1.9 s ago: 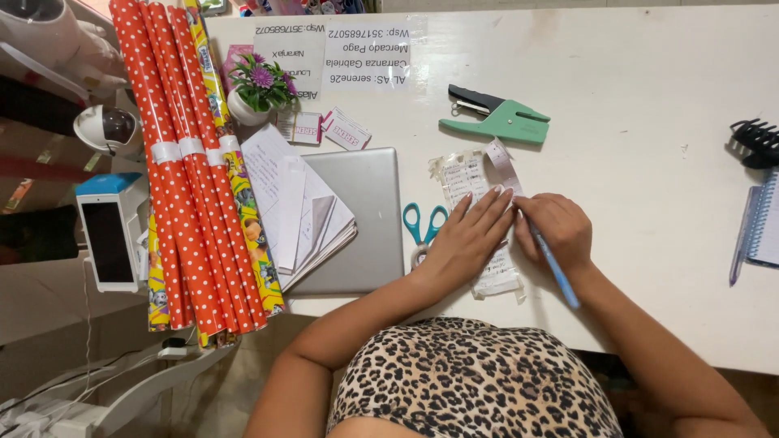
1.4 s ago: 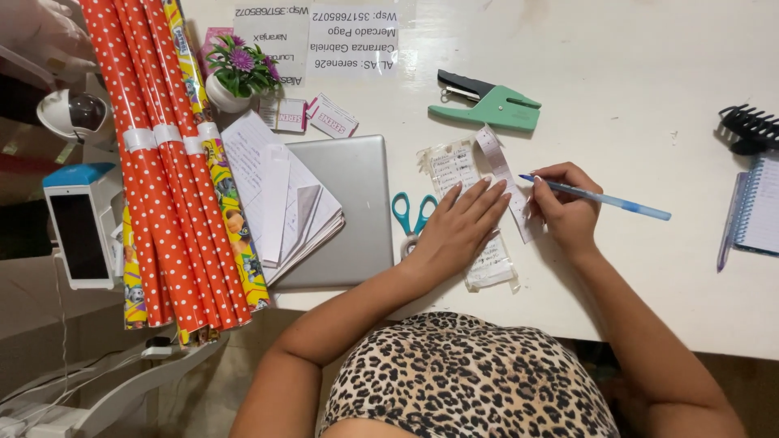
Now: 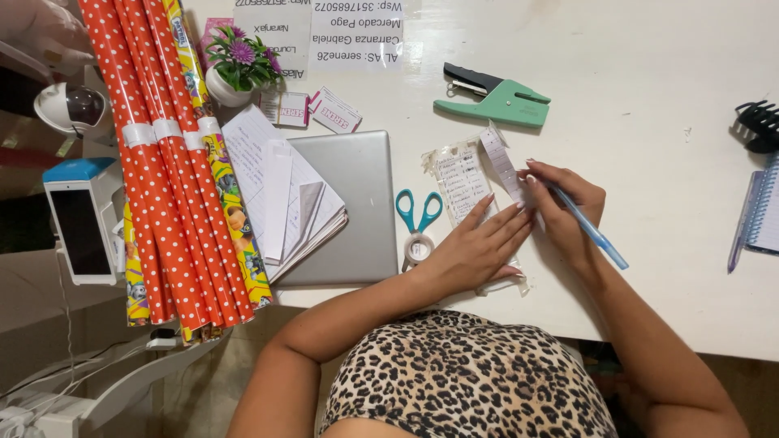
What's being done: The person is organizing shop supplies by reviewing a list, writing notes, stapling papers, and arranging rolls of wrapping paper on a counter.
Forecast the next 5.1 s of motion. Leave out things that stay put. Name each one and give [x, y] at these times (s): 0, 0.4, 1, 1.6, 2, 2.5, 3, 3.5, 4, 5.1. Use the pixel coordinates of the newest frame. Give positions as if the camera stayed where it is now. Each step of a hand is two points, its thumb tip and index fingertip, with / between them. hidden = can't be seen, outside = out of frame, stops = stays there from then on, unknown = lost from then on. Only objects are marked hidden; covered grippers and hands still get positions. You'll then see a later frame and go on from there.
blue ballpoint pen: [584, 223] [568, 220] [568, 217] [590, 198] [578, 212] stops
left hand: [526, 280]/[534, 224] [524, 276]/[531, 225] [506, 231]/[513, 193] [504, 227]/[515, 195] stops
right hand: [534, 180]/[529, 162] [519, 189]/[521, 164] [522, 185]/[523, 162] [519, 191]/[522, 192] [514, 189]/[514, 192] stops

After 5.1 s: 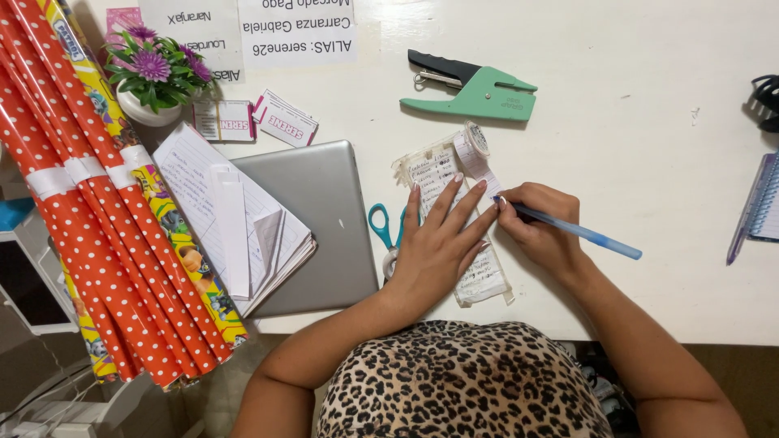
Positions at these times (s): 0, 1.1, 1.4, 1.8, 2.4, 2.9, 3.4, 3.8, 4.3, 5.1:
blue ballpoint pen: [570, 227] [568, 228] [567, 228] [569, 230] [568, 229] [568, 230] [570, 229] [575, 227] [594, 213] [521, 158]
roll of white price labels: [473, 151] [474, 151] [474, 152] [474, 152] [474, 151] [473, 151] [473, 151] [475, 152] [479, 163] [485, 191]
left hand: [488, 241]/[496, 207] [488, 241]/[495, 208] [488, 240]/[495, 208] [488, 241]/[497, 206] [488, 241]/[498, 206] [487, 240]/[499, 205] [488, 241]/[501, 204] [489, 242]/[501, 205] [489, 243]/[498, 214] [428, 205]/[436, 187]
right hand: [499, 195]/[496, 198] [500, 195]/[496, 197] [499, 197]/[496, 198] [500, 195]/[497, 198] [502, 195]/[497, 197] [503, 194]/[498, 198] [506, 192]/[502, 198] [509, 192]/[505, 198] [520, 188]/[518, 192] [514, 214]/[520, 200]

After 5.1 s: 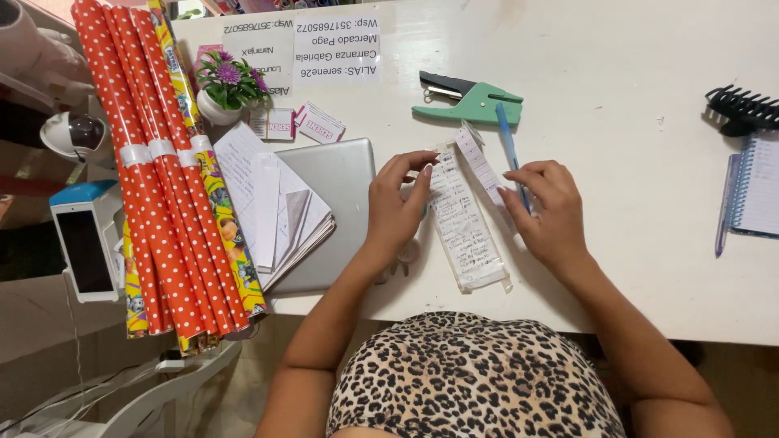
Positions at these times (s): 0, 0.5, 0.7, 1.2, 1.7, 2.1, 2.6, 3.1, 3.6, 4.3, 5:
roll of white price labels: [475, 156] [476, 160] [472, 159] [473, 167] [476, 169] [465, 165] [443, 155] stops
red polka-dot wrapping paper roll: [138, 167] [138, 167] [138, 167] [138, 167] [138, 167] [138, 167] [138, 167] [138, 167] [144, 172] [148, 163] [390, 155]
small white price sticker: hidden hidden [481, 197] [477, 207] [475, 211] [479, 207] [353, 199] hidden hidden hidden hidden
left hand: [428, 167]/[435, 153] [446, 175]/[447, 173] [470, 191]/[473, 198] [466, 200]/[469, 208] [471, 205]/[471, 214] [463, 193]/[464, 197] [340, 213]/[345, 203] [124, 270]/[107, 251] [121, 279]/[88, 236] [102, 295]/[60, 254] [336, 233]/[330, 180]
right hand: [503, 185]/[508, 176] [499, 195]/[506, 175] [490, 202]/[495, 182] [481, 213]/[480, 198] [483, 209]/[479, 209] [484, 206]/[483, 205] [361, 245]/[356, 204] [143, 283]/[123, 221] [96, 270]/[104, 199] [102, 284]/[114, 202] [344, 271]/[401, 221]

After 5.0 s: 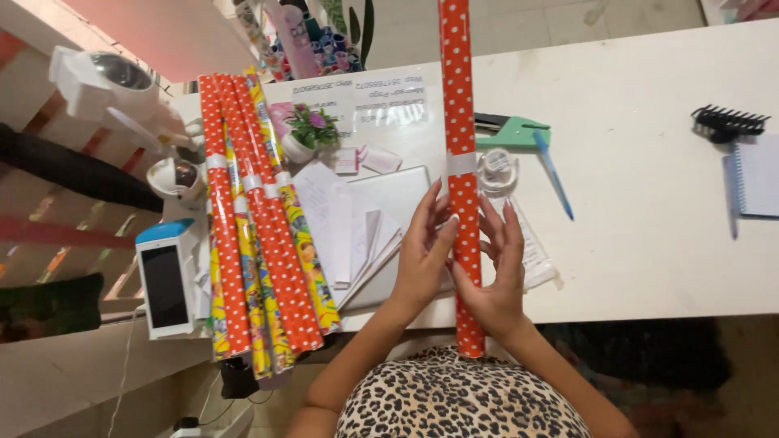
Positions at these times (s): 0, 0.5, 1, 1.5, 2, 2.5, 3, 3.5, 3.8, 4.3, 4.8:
red polka-dot wrapping paper roll: [461, 172] [588, 150] [574, 142] [549, 140] [545, 138] [522, 140] [525, 141] [529, 152] [604, 176] [669, 172] [686, 164]
small white price sticker: hidden [607, 161] [581, 154] [555, 150] [552, 150] [524, 162] [523, 159] [529, 159] [607, 168] [673, 159] [689, 153]
left hand: [452, 222]/[436, 183] [620, 203]/[589, 152] [601, 196]/[570, 148] [567, 193]/[538, 147] [563, 194]/[533, 147] [543, 150]/[530, 146] [527, 149]/[528, 144] [547, 177]/[540, 159] [622, 226]/[611, 186] [697, 216]/[689, 182] [694, 214]/[688, 179]
right hand: [450, 261]/[512, 204] [641, 162]/[639, 158] [619, 142]/[616, 145] [581, 139]/[581, 142] [565, 133]/[583, 126] [537, 155]/[554, 121] [539, 156]/[560, 118] [537, 243]/[568, 182] [607, 242]/[636, 200] [677, 226]/[704, 186] [674, 229]/[701, 186]

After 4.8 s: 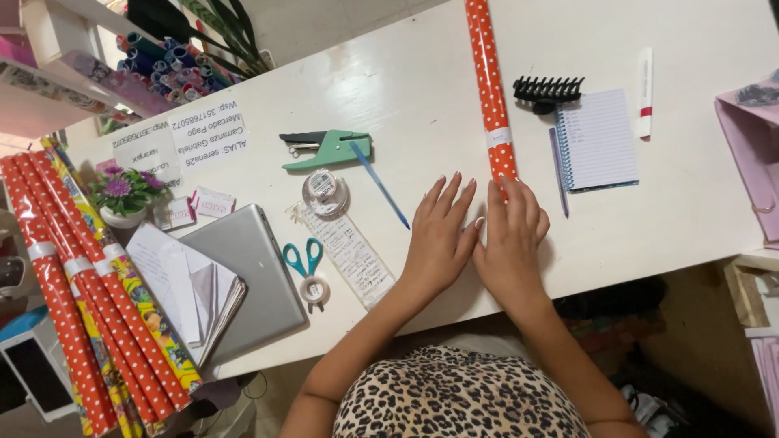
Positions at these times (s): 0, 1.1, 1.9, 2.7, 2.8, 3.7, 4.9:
blue ballpoint pen: [380, 185] [380, 185] [380, 185] [371, 208] [370, 213] [381, 228] [377, 231]
left hand: [478, 222]/[473, 182] [317, 280]/[310, 254] [332, 253]/[326, 223] [331, 257]/[335, 231] stops
right hand: [480, 230]/[493, 184] [339, 224]/[340, 222] [348, 232]/[354, 228] [340, 214]/[339, 210] [340, 212]/[329, 210] [334, 221]/[334, 222] [334, 220]/[336, 224]

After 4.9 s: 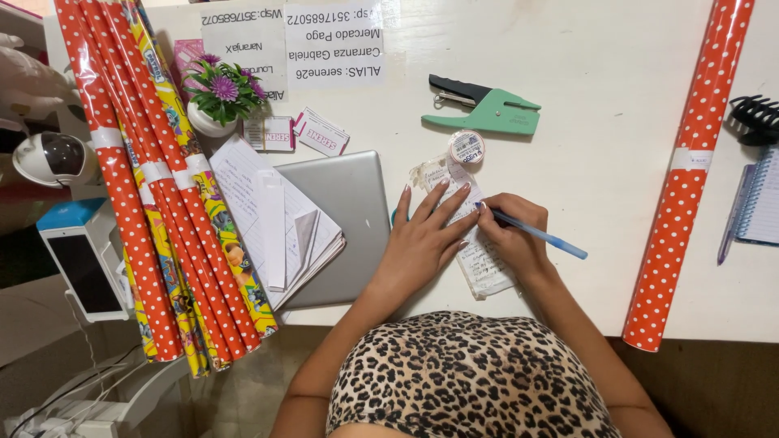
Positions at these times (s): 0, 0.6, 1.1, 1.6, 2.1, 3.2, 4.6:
blue ballpoint pen: [533, 231] [532, 233] [533, 231] [536, 231] [535, 231] [500, 187] [500, 187]
roll of white price labels: [465, 153] [465, 152] [465, 152] [466, 153] [465, 153] [468, 163] [468, 188]
left hand: [466, 242]/[482, 212] [465, 242]/[481, 213] [466, 241]/[482, 212] [466, 241]/[482, 212] [468, 241]/[482, 212] [456, 224]/[457, 202] [460, 215]/[458, 224]
right hand: [481, 203]/[478, 206] [482, 202]/[480, 207] [486, 204]/[482, 210] [487, 204]/[483, 209] [488, 203]/[484, 210] [486, 215]/[488, 208] [471, 224]/[471, 221]

